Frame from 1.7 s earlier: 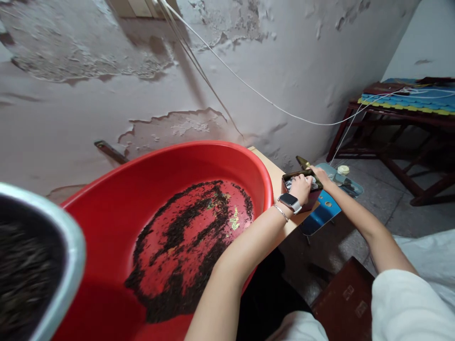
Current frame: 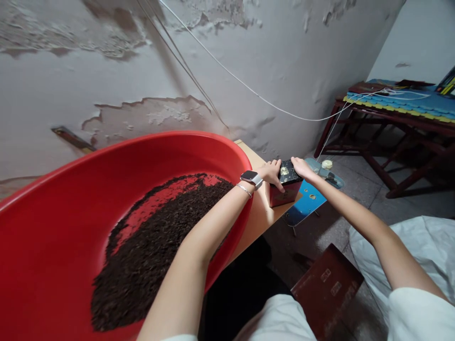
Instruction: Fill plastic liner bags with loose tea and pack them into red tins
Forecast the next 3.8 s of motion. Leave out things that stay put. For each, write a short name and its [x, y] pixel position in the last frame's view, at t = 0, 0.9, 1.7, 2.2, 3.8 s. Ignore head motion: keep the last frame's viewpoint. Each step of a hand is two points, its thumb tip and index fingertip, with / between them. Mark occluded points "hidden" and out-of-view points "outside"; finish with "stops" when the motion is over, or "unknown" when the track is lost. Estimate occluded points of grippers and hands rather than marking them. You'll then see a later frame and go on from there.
red tea tin: [284, 191] [285, 196] [295, 202] [323, 227] hidden
black tin lid: [287, 171] [292, 176] [300, 181] [335, 214] hidden
left hand: [283, 191]/[281, 159] [283, 193]/[289, 168] [277, 175]/[267, 172] [277, 181]/[267, 178] [259, 290]/[261, 270]
right hand: [292, 157]/[288, 165] [293, 191]/[297, 158] [302, 202]/[312, 175] [327, 225]/[346, 219] [262, 193]/[272, 184]

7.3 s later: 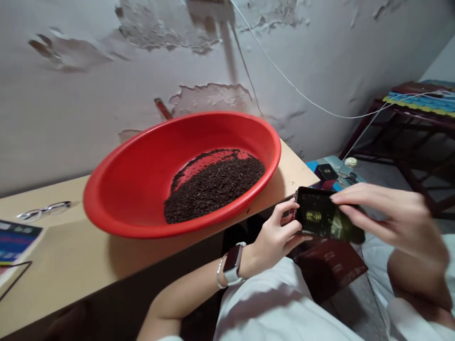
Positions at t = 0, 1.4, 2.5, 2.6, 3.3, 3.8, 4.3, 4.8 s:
red tea tin: [313, 224] [298, 166] [285, 167] [286, 167] [287, 165] [301, 166] stops
black tin lid: [328, 215] hidden [284, 148] stops
plastic liner bag: hidden [299, 170] [307, 148] [304, 151] [306, 156] [300, 156] stops
left hand: [306, 235]/[298, 236] [295, 179]/[294, 177] [305, 164]/[304, 147] [307, 159]/[310, 148] [306, 166]/[307, 165] [303, 162]/[289, 149] [302, 165]/[286, 150] [301, 163]/[283, 151]

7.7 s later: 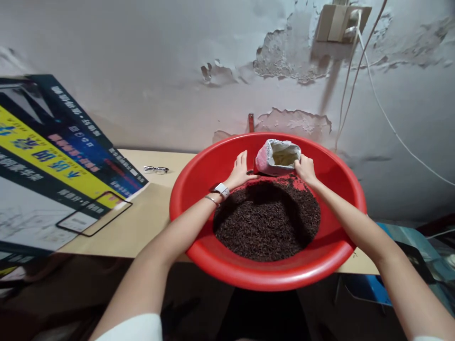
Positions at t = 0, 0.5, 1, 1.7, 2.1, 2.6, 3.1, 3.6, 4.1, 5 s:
red tea tin: [278, 159] [287, 171] [273, 179] [280, 178] [279, 178] stops
plastic liner bag: [282, 154] [288, 168] [273, 177] [280, 175] [280, 173] [278, 170] [279, 171] [279, 171] [283, 171] [278, 171]
left hand: [262, 178]/[249, 154] [267, 194]/[261, 191] [275, 210]/[271, 194] [278, 204]/[274, 201] [283, 179]/[282, 171] [261, 173]/[258, 173] [281, 220]/[286, 199] [273, 215]/[281, 205] [283, 177]/[285, 166] [263, 222]/[267, 206]
right hand: [298, 161]/[295, 161] [295, 172]/[298, 168] [282, 185]/[287, 176] [290, 182]/[292, 177] [286, 182]/[287, 179] [290, 173]/[290, 174] stops

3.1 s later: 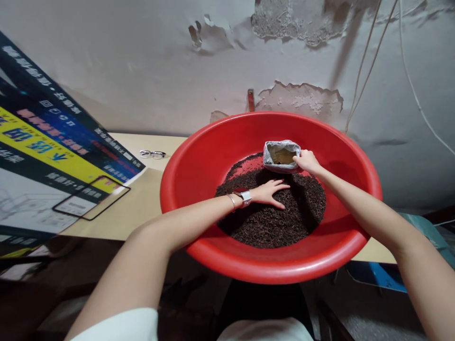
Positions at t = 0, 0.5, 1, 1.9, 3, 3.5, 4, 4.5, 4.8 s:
left hand: [284, 206]/[289, 185] [275, 201]/[283, 191] [286, 160]/[289, 149] [265, 209]/[268, 192] [293, 208]/[297, 189] [289, 209]/[295, 196] [288, 164]/[292, 152] [278, 217]/[281, 190] [275, 216]/[282, 201]

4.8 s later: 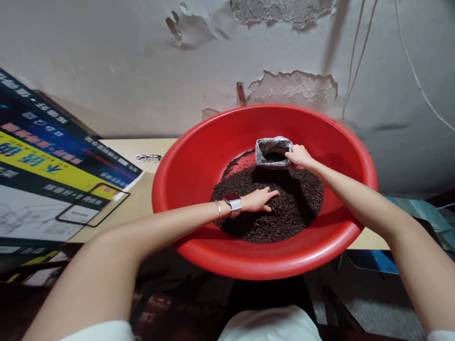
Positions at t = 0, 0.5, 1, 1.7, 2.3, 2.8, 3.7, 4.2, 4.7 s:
left hand: [272, 211]/[278, 195] [279, 160]/[283, 149] [288, 228]/[309, 206] [268, 208]/[280, 203] [274, 175]/[272, 173] unknown

